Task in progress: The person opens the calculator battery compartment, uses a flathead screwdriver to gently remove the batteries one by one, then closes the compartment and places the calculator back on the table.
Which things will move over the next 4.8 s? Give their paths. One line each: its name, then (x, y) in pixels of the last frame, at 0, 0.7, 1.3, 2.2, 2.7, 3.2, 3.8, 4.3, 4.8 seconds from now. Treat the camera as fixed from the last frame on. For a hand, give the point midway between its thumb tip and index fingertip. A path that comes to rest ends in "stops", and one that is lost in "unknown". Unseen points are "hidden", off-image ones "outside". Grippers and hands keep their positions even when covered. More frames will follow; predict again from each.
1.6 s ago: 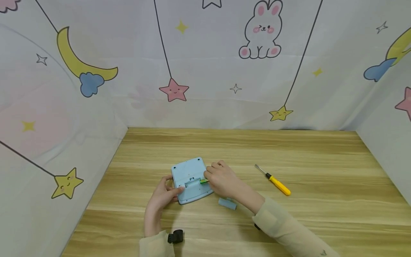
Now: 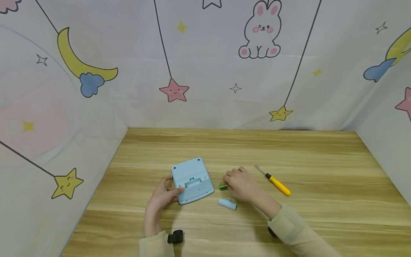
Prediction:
right hand: (224, 185) (225, 185) (226, 185) (225, 187) (224, 197) (225, 201) (223, 201) (222, 202) (219, 199)

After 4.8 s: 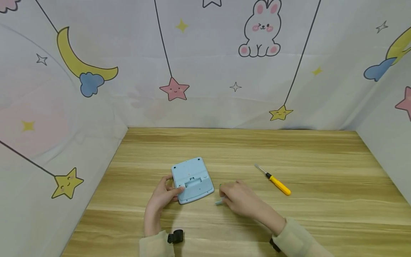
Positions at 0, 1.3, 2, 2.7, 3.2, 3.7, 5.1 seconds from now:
light blue battery cover: (220, 203) (207, 186) (199, 185) (193, 183) stops
right hand: (218, 198) (206, 184) (197, 182) (191, 179) (189, 180) stops

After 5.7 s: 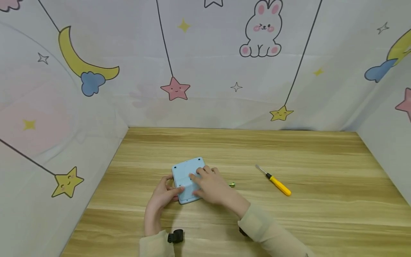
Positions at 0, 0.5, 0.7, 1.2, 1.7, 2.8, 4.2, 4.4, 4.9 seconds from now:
light blue calculator: (187, 178) (192, 179) (193, 179) (192, 180) (195, 178) (194, 177) stops
right hand: (188, 183) (199, 172) (199, 172) (198, 172) (200, 167) stops

